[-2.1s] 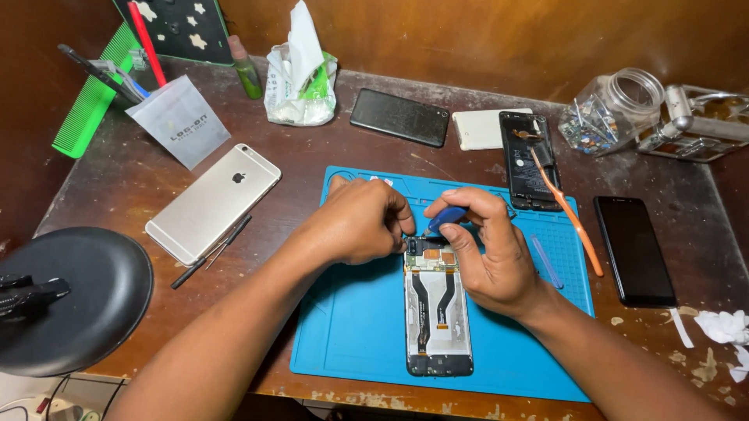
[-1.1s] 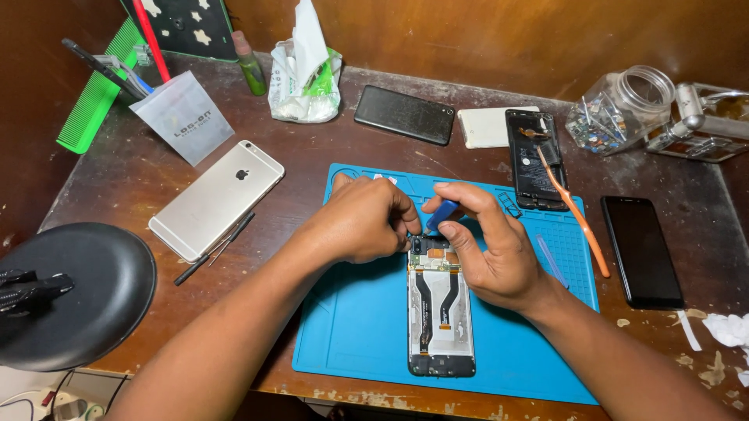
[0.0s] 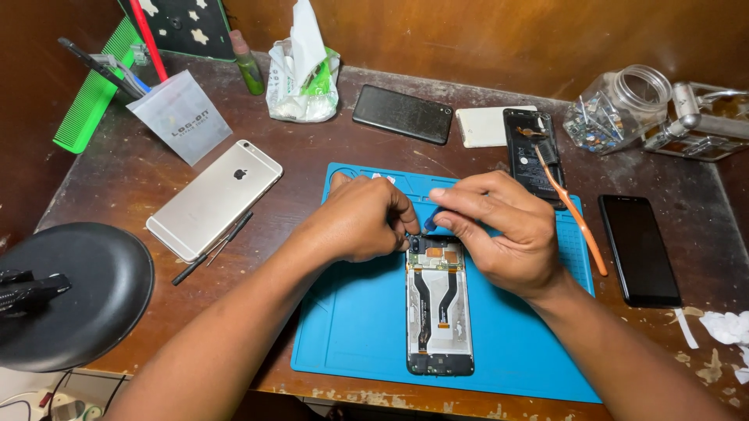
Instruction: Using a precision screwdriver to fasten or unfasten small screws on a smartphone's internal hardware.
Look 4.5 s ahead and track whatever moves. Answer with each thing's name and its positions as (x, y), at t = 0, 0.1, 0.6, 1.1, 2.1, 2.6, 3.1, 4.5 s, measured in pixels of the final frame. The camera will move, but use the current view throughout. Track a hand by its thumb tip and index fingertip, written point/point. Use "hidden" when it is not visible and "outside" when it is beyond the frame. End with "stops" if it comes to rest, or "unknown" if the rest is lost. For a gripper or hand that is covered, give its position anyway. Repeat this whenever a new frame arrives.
right hand: (442, 211)/(435, 194) (439, 214)/(433, 192) (444, 206)/(427, 195) (434, 216)/(429, 196) (422, 215)/(419, 202) (429, 213)/(422, 193) (428, 216)/(417, 193) (428, 216)/(421, 202)

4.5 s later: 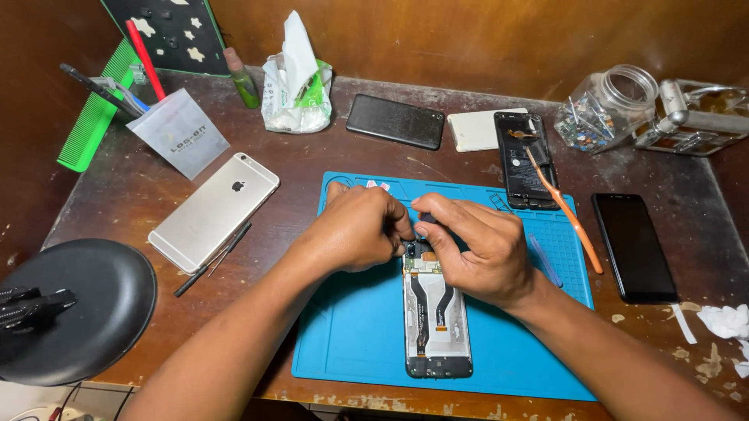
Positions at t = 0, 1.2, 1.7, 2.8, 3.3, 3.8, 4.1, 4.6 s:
blue precision screwdriver: (425, 222) (520, 212) (515, 215) (519, 220) (529, 225) (532, 228) (532, 237) (521, 246)
left hand: (399, 250)/(400, 245) (398, 253)/(402, 245) (398, 253)/(402, 242) (465, 264)/(467, 254) (464, 254)/(463, 252) (466, 249)/(465, 250) (470, 251)/(461, 255) (470, 255)/(459, 259)
right hand: (421, 221)/(413, 208) (527, 208)/(527, 181) (523, 215)/(521, 189) (546, 215)/(545, 186) (550, 227)/(560, 197) (550, 233)/(564, 204) (544, 245)/(570, 221) (529, 257)/(548, 227)

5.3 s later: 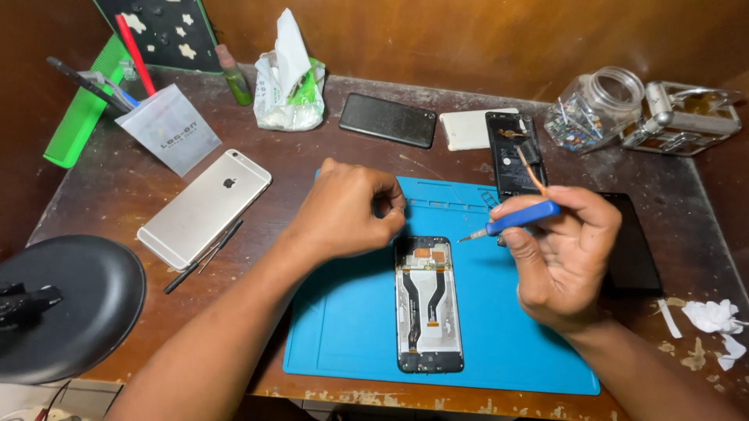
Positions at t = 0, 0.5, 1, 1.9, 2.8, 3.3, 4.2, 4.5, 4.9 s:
blue precision screwdriver: (513, 219) (453, 210) (449, 212) (433, 214) (441, 206) (442, 208) (434, 210) (443, 204) (438, 208)
left hand: (391, 212)/(394, 220) (391, 255)/(392, 238) (394, 259)/(391, 239) (394, 260)/(392, 239) (440, 233)/(437, 209) (450, 238)/(446, 199) (435, 209)/(457, 196) (444, 228)/(451, 201) (451, 232)/(463, 185)
right hand: (509, 234)/(555, 200) (453, 219)/(469, 183) (449, 220)/(461, 185) (438, 222)/(433, 187) (437, 209)/(447, 189) (432, 210)/(442, 192) (444, 198)/(440, 189) (435, 202)/(451, 193) (439, 198)/(451, 193)

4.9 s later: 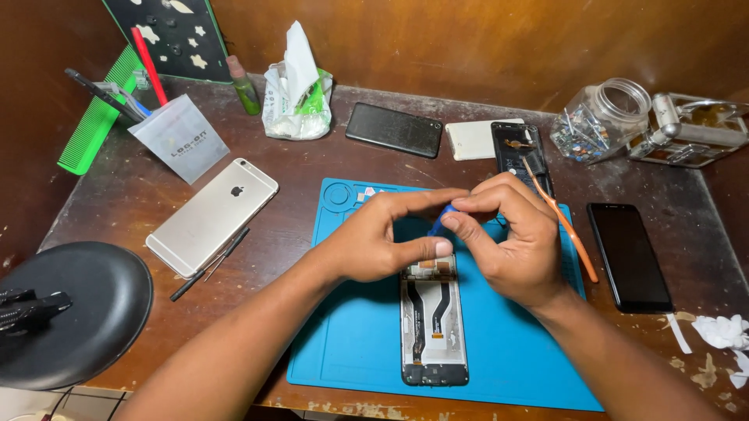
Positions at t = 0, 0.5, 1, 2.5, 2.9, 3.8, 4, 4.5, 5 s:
blue precision screwdriver: (444, 220) (443, 217) (443, 217) (437, 231) (430, 238) (431, 231) stops
left hand: (457, 245)/(470, 197) (450, 228)/(469, 207) (440, 224)/(457, 212) (405, 273)/(416, 236) (401, 277)/(410, 245) stops
right hand: (445, 210)/(457, 206) (443, 212)/(448, 199) (444, 211)/(441, 196) (437, 217)/(429, 198) (432, 227)/(416, 224) (427, 232)/(414, 211) (425, 230)/(418, 210) (423, 226)/(422, 212) (423, 225)/(429, 216)

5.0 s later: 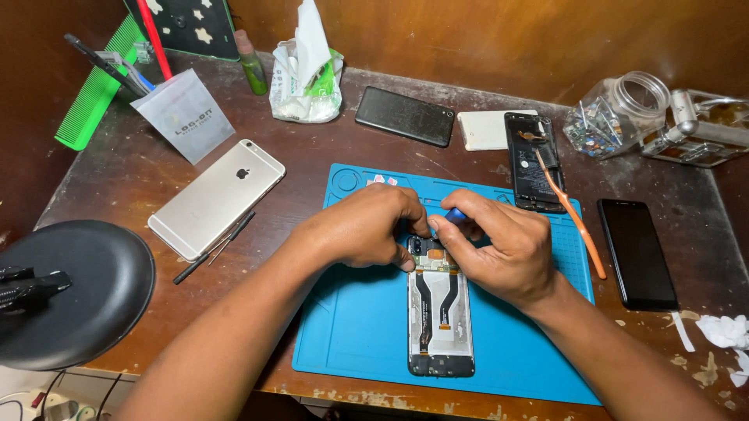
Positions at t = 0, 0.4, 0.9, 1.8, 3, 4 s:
blue precision screwdriver: (451, 220) (509, 199) (575, 197) (541, 210) (539, 214) (540, 226)
opened smartphone with exposed flex cables: (440, 305) (441, 306) (444, 306) (461, 289) stops
left hand: (411, 268)/(417, 237) (412, 268)/(420, 236) (409, 337)/(479, 251) (478, 341)/(434, 250) (460, 246)/(465, 219) (475, 254)/(471, 259)
right hand: (437, 215)/(444, 205) (502, 188)/(510, 162) (589, 188)/(595, 163) (554, 210)/(554, 182) (559, 209)/(556, 185) (564, 225)/(566, 196)

